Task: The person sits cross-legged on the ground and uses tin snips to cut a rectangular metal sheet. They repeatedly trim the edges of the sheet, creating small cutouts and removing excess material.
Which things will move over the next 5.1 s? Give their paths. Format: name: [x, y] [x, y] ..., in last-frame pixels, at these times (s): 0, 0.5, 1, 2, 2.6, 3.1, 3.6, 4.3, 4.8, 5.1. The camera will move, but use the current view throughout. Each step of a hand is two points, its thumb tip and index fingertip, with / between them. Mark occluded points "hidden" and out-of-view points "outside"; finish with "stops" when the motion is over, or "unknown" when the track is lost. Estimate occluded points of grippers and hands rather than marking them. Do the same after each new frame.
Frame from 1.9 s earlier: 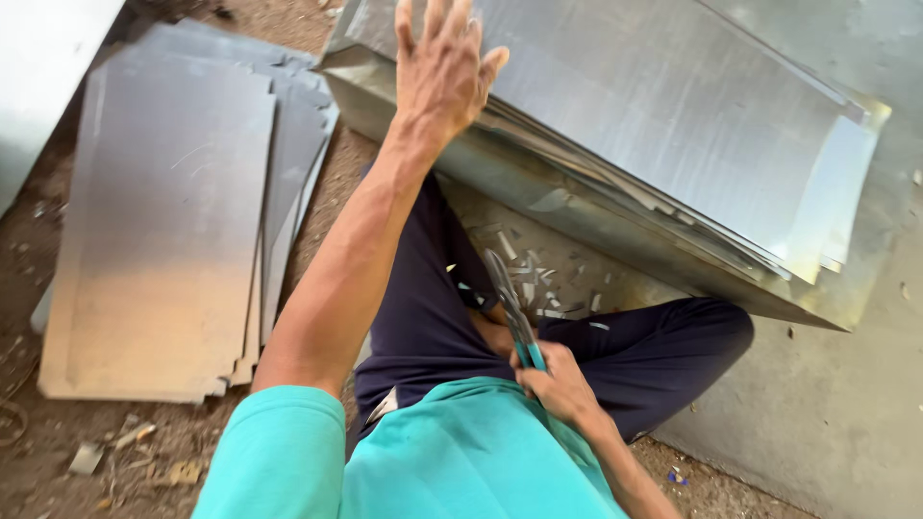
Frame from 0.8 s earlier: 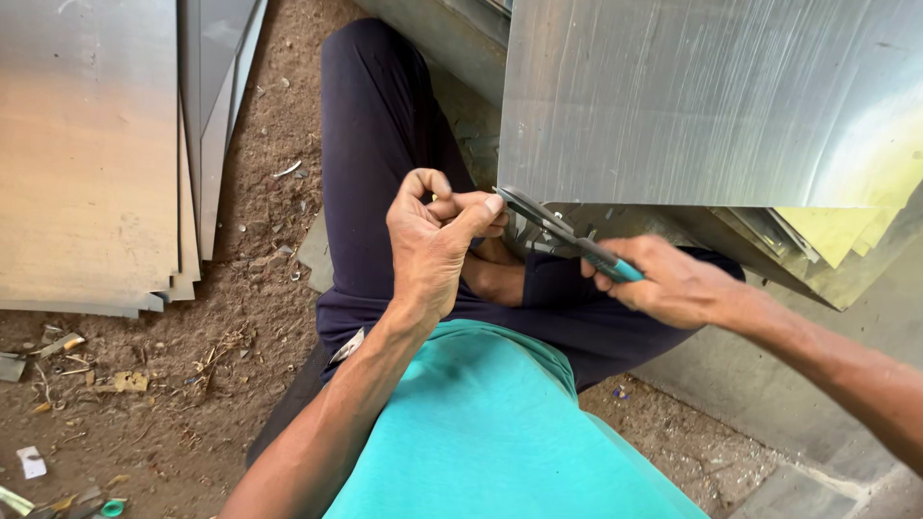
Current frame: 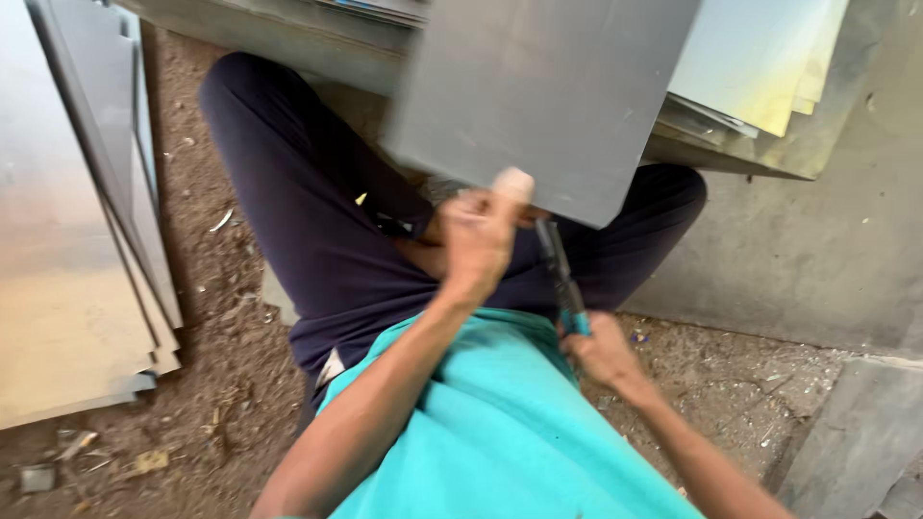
tin snips with teal handles: [564, 281] [549, 257] [559, 259] [596, 251] [579, 273] [510, 257] [508, 250] [512, 243] [582, 264] [599, 261]
rectangular metal sheet: [545, 79] [597, 111] [623, 130] [520, 71] [498, 69] [522, 89] [519, 92] [508, 78] [491, 69] [485, 48]
left hand: [507, 169]/[511, 197] [502, 179]/[507, 186] [554, 184]/[548, 187] [617, 169]/[615, 169] [595, 156]/[591, 155] [457, 203]/[451, 197] [457, 202]/[450, 201] [458, 222]/[454, 220] [477, 155]/[476, 157] [613, 185]/[605, 182]
right hand: [566, 335]/[562, 336] [558, 327]/[538, 306] [558, 315]/[550, 306] [580, 300]/[569, 282] [569, 325]/[548, 309] [537, 320]/[500, 277] [531, 313]/[504, 275] [530, 296]/[525, 292] [565, 322]/[553, 314] [566, 313]/[553, 274]

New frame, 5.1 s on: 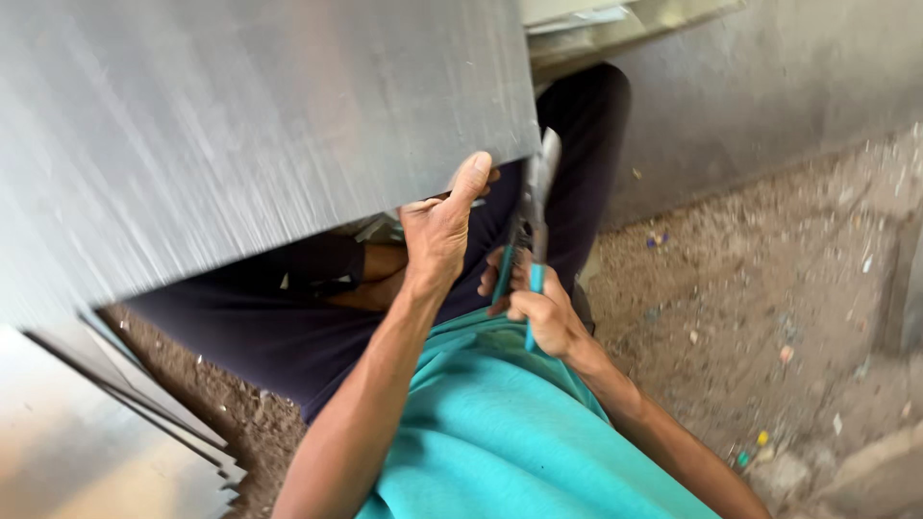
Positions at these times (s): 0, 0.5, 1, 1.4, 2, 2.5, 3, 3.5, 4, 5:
tin snips with teal handles: [529, 231] [520, 217] [523, 258] [503, 227] [505, 241] [507, 269] [477, 245] [449, 234] [483, 286] [426, 297]
rectangular metal sheet: [252, 115] [277, 114] [270, 110] [249, 131] [249, 137] [241, 142] [217, 158] [207, 166] outside [314, 56]
left hand: [481, 163]/[481, 157] [499, 155]/[496, 149] [450, 157]/[444, 160] [459, 161]/[452, 164] [474, 164]/[457, 159] [338, 226]/[333, 218] [341, 266]/[318, 260] [333, 270]/[299, 246] [226, 224]/[217, 212] [315, 280]/[303, 248]
right hand: [516, 305]/[490, 265] [514, 288]/[495, 264] [527, 323]/[501, 288] [515, 298]/[489, 261] [520, 310]/[504, 293] [543, 326]/[519, 310] [533, 296]/[495, 274] [507, 261]/[491, 257] [515, 329]/[506, 324] [468, 355]/[450, 335]

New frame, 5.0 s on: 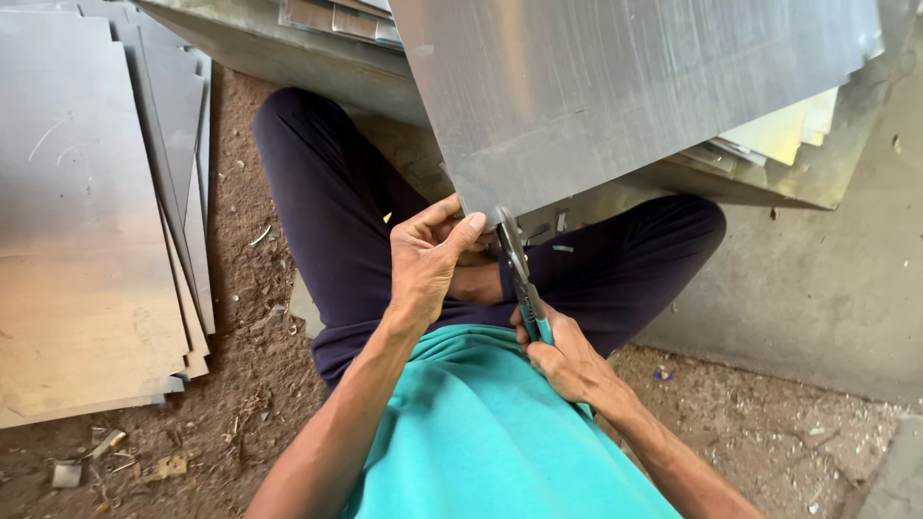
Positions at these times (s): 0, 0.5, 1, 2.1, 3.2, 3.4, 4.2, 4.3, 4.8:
tin snips with teal handles: [524, 288] [524, 283] [570, 284] [571, 272] [600, 280] [602, 279] [515, 281] [507, 278] [556, 281]
rectangular metal sheet: [613, 69] [602, 94] [503, 89] [469, 86] [565, 105] [560, 111] [493, 94] [475, 96] [492, 113]
left hand: [479, 217]/[478, 190] [463, 166]/[451, 201] [553, 194]/[560, 201] [556, 181]/[541, 184] [618, 209]/[619, 207] [618, 210]/[618, 208] [448, 238]/[419, 185] [440, 238]/[413, 184] [496, 248]/[492, 223]
right hand: [535, 352]/[521, 331] [539, 338]/[535, 334] [560, 350]/[547, 306] [592, 318]/[592, 311] [569, 329]/[562, 311] [571, 327]/[561, 315] [544, 348]/[514, 313] [541, 344]/[511, 310] [582, 331]/[576, 325]

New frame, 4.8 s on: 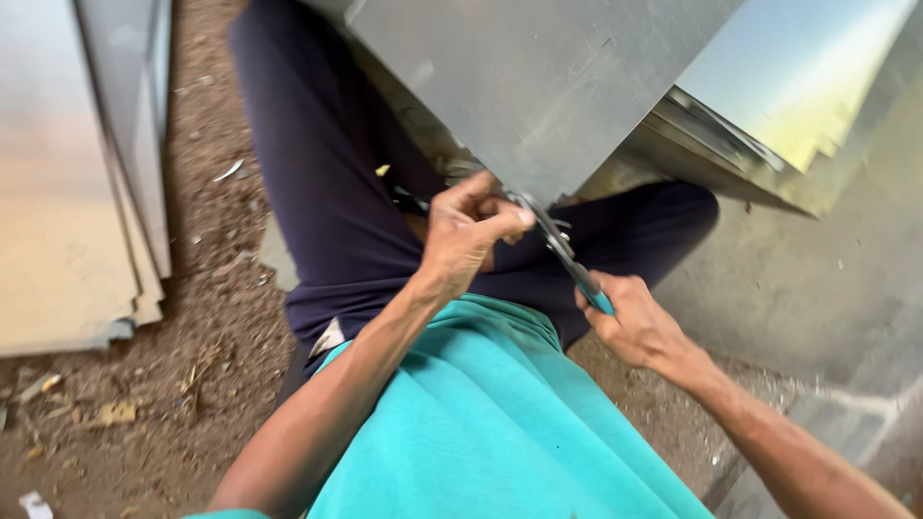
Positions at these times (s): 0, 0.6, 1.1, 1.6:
tin snips with teal handles: [567, 257] [551, 294] [529, 272] [526, 252]
rectangular metal sheet: [541, 69] [556, 82] [602, 97] [642, 128]
left hand: [524, 213]/[521, 188] [534, 207]/[525, 207] [455, 135]/[457, 120] [510, 182]/[468, 159]
right hand: [588, 307]/[581, 302] [565, 347]/[549, 325] [553, 339]/[532, 316] [543, 317]/[522, 299]

